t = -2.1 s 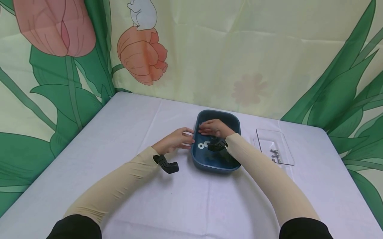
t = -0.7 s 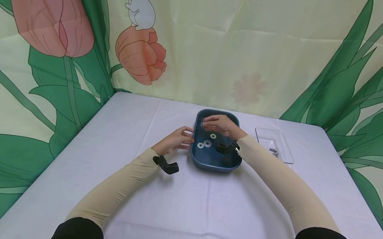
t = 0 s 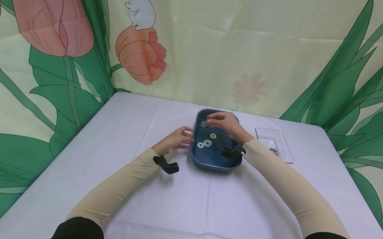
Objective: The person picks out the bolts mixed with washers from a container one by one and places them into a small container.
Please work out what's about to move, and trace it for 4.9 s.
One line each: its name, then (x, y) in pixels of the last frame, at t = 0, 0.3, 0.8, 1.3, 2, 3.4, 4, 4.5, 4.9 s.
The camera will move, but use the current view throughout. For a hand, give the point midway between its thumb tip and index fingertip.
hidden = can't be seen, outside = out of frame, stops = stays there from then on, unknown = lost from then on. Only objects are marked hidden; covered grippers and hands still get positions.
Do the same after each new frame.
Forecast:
short silver bolt: (207, 119) (209, 119) (213, 118) (219, 118) (228, 120) (244, 123) (251, 124) (257, 125) (260, 125)
right hand: (210, 119) (211, 119) (217, 119) (222, 119) (231, 121) (245, 125) (253, 126) (259, 127) (263, 127)

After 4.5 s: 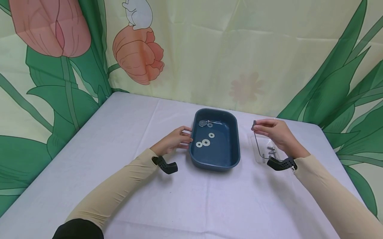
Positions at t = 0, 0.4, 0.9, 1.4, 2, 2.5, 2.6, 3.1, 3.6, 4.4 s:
short silver bolt: (254, 124) (257, 124) (265, 126) (272, 127) (279, 130) (282, 133) (282, 133) (281, 136) (266, 144) (266, 144)
right hand: (256, 126) (260, 125) (268, 127) (275, 129) (284, 131) (287, 135) (286, 135) (285, 137) (285, 138) (281, 137)

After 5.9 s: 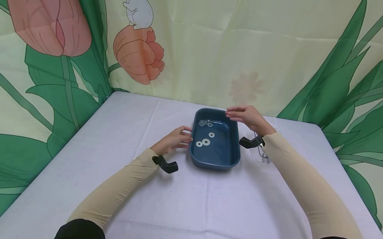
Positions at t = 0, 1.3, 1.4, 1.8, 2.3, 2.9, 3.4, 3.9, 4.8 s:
right hand: (231, 111) (213, 116) (213, 117) (213, 120) (211, 123) (210, 125) (210, 126) (209, 124) (211, 116)

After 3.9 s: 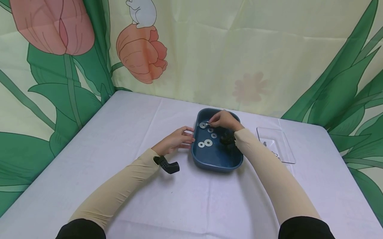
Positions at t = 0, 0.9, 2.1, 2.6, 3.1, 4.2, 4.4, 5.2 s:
short silver bolt: (208, 122) (210, 116) (211, 113) (213, 113) (215, 116) (223, 122) (226, 122) (240, 122)
right hand: (212, 124) (214, 116) (216, 114) (218, 113) (220, 117) (229, 123) (231, 123) (244, 123)

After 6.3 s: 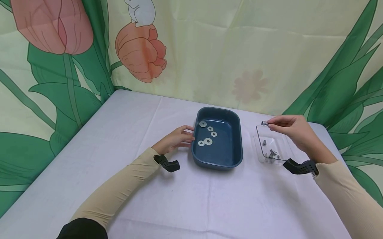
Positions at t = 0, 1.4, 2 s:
short silver bolt: (264, 123) (291, 130) (294, 138)
right hand: (270, 126) (296, 134) (298, 134)

